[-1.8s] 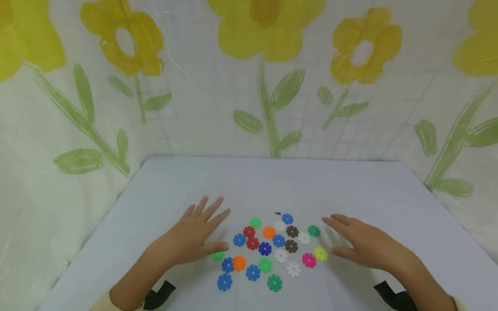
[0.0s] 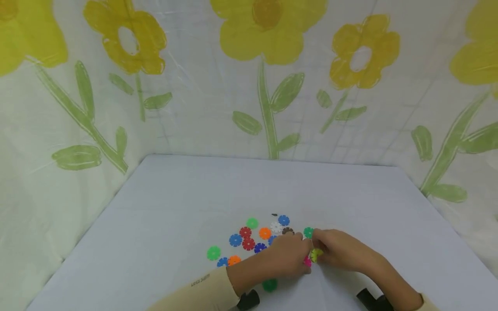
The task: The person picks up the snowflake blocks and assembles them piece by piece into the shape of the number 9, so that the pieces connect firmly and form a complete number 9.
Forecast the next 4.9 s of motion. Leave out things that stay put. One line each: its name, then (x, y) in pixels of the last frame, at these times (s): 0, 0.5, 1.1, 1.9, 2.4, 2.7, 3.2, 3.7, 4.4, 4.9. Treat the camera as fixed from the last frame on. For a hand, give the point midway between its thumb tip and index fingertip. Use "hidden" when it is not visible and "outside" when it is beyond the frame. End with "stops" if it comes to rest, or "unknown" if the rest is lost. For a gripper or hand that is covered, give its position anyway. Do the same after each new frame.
pink snowflake block: (307, 261) (290, 242) (250, 204) (255, 207) (257, 210) (256, 211) (256, 214) (255, 213) (244, 213) (239, 207)
yellow snowflake block: (316, 255) (316, 241) (296, 207) (274, 206) (271, 209) (270, 211) (266, 214) (263, 213) (257, 212) (254, 206)
left hand: (306, 262) (291, 248) (247, 208) (253, 211) (254, 214) (253, 214) (249, 216) (247, 214) (258, 215) (253, 210)
right hand: (313, 256) (311, 242) (297, 205) (275, 203) (271, 206) (269, 208) (266, 211) (262, 210) (262, 208) (251, 231)

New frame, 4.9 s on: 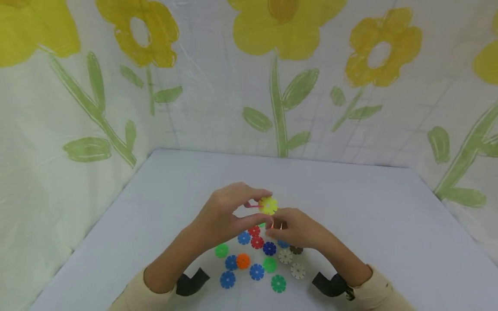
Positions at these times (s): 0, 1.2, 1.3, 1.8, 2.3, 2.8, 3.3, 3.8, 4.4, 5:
pink snowflake block: (253, 206) (248, 202) (250, 203) (252, 208) (260, 220) (264, 222) (267, 223) (252, 233) (240, 225) (235, 228)
yellow snowflake block: (268, 206) (264, 195) (267, 199) (269, 209) (269, 211) (272, 213) (274, 214) (258, 226) (248, 221) (240, 220)
dark blue snowflake block: (269, 249) (286, 200) (286, 200) (286, 205) (285, 209) (286, 210) (287, 211) (268, 218) (255, 211) (248, 207)
left hand: (267, 210) (265, 202) (266, 205) (266, 214) (264, 210) (268, 210) (269, 212) (265, 214) (248, 213) (240, 210)
right hand: (262, 230) (283, 205) (284, 206) (286, 211) (286, 214) (286, 215) (287, 216) (269, 225) (261, 218) (240, 268)

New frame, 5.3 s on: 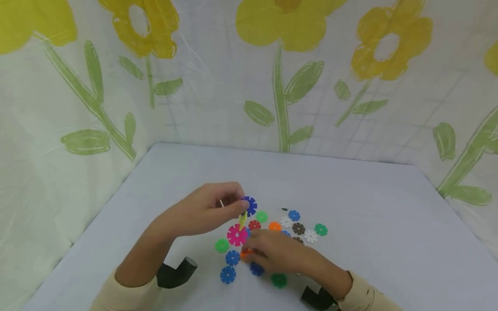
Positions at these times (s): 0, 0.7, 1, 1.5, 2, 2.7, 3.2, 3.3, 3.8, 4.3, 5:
pink snowflake block: (237, 235) (241, 239) (240, 245) (242, 255) (244, 262) (227, 258) (219, 248) (220, 248) (222, 248) (226, 244) (223, 207)
yellow snowflake block: (243, 221) (249, 223) (250, 229) (254, 239) (255, 246) (234, 249) (225, 240) (225, 240) (226, 242) (229, 240) (231, 205)
dark blue snowflake block: (248, 206) (255, 209) (258, 217) (264, 227) (267, 232) (249, 224) (237, 215) (239, 216) (240, 218) (240, 219) (237, 198)
orange snowflake block: (246, 255) (274, 210) (275, 214) (278, 224) (278, 229) (271, 230) (259, 220) (260, 221) (260, 221) (255, 221) (250, 200)
orange snowflake block: (275, 227) (275, 227) (275, 227) (275, 227) (275, 227) (275, 227) (275, 227) (275, 227) (272, 228) (269, 233) (273, 193)
left hand: (241, 210) (242, 216) (246, 222) (255, 231) (255, 235) (263, 238) (253, 229) (253, 229) (254, 230) (256, 231) (255, 206)
right hand: (242, 258) (271, 217) (271, 221) (276, 228) (276, 233) (263, 236) (266, 224) (269, 229) (274, 233) (267, 237) (273, 199)

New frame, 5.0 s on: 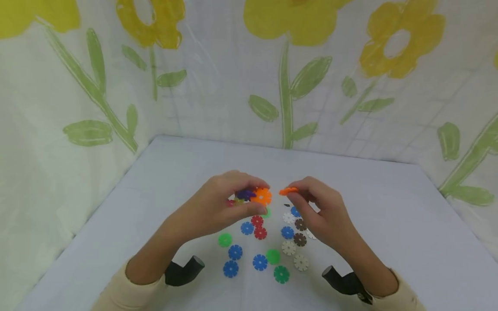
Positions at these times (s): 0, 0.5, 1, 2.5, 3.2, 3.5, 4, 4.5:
pink snowflake block: (231, 203) hidden hidden hidden (245, 239) (243, 238) (249, 243) (250, 253)
yellow snowflake block: (239, 201) (244, 208) hidden (231, 198) (244, 227) (243, 226) (247, 230) (248, 239)
dark blue snowflake block: (246, 194) (254, 200) (260, 208) (238, 192) (242, 214) (241, 213) (245, 217) (246, 224)
orange snowflake block: (261, 197) (267, 203) (269, 209) (249, 194) (249, 205) (248, 205) (252, 207) (253, 215)
orange snowflake block: (288, 191) (285, 201) (284, 205) (265, 195) (261, 190) (261, 190) (264, 194) (266, 203)
red snowflake block: (260, 233) (260, 233) (260, 233) (260, 233) (268, 241) (271, 242) (276, 206) (278, 201)
left hand: (264, 203) (271, 207) (275, 216) (260, 199) (256, 192) (256, 191) (259, 196) (262, 203)
right hand: (282, 196) (280, 207) (280, 211) (269, 209) (266, 242) (270, 242) (274, 212) (277, 207)

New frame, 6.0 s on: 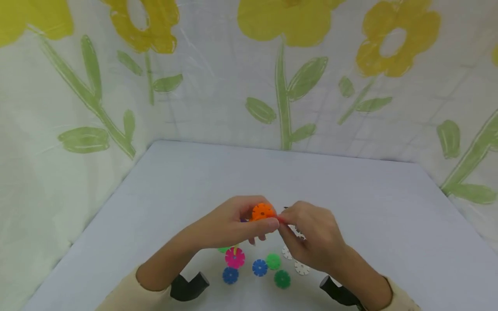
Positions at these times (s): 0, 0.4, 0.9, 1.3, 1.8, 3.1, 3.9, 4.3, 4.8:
pink snowflake block: (235, 257) (234, 245) (226, 241) (224, 240) hidden hidden hidden hidden (245, 229)
yellow snowflake block: (234, 251) (232, 241) hidden hidden hidden hidden hidden hidden (242, 227)
dark blue snowflake block: (240, 218) (236, 214) (233, 211) hidden hidden hidden hidden hidden hidden
orange snowflake block: (264, 213) (254, 206) (252, 204) (252, 205) (255, 206) (256, 200) (259, 209) (252, 202) (247, 199)
red snowflake block: (279, 219) (270, 211) (268, 209) (268, 211) (272, 210) (269, 201) (273, 208) (268, 199) (262, 194)
red snowflake block: hidden hidden hidden (273, 236) (280, 233) (283, 202) (284, 206) (279, 199) (274, 196)
left hand: (271, 225) (266, 218) (265, 215) (265, 216) (268, 216) (271, 204) (273, 217) (269, 205) (267, 199)
right hand: (273, 226) (257, 219) (251, 245) (267, 240) (273, 238) (277, 208) (277, 214) (289, 218) (301, 243)

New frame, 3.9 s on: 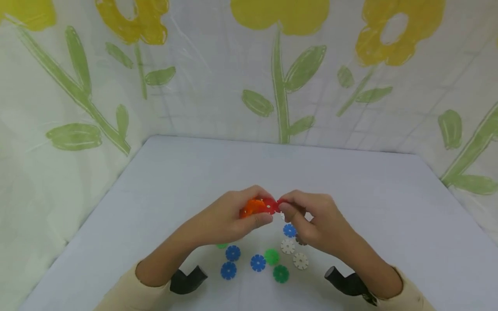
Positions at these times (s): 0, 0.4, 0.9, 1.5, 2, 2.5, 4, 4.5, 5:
pink snowflake block: hidden hidden (241, 228) (252, 237) (278, 228) (272, 220) hidden hidden hidden
yellow snowflake block: hidden hidden (238, 226) (244, 230) (268, 225) (263, 217) hidden hidden hidden
dark blue snowflake block: hidden hidden hidden (240, 221) (262, 220) hidden (243, 208) hidden hidden
orange snowflake block: (245, 212) (239, 204) hidden hidden (257, 220) hidden hidden hidden hidden
orange snowflake block: (255, 206) (248, 200) (243, 196) (241, 199) hidden hidden (249, 205) hidden hidden
red snowflake block: (269, 206) (264, 196) (258, 191) hidden hidden hidden (257, 204) (249, 211) (249, 210)
red snowflake block: (281, 203) (276, 196) (270, 192) (265, 196) (272, 201) (269, 204) (269, 204) (260, 205) (260, 206)
brown snowflake block: (303, 240) (303, 240) (302, 237) (302, 220) (289, 205) (284, 210) (279, 208) (273, 209) (274, 209)
left hand: (270, 214) (266, 202) (264, 197) (261, 196) (271, 204) (267, 203) (274, 209) (277, 214) (278, 214)
right hand: (275, 212) (287, 215) (299, 239) (290, 228) (286, 199) (281, 204) (278, 203) (279, 207) (295, 220)

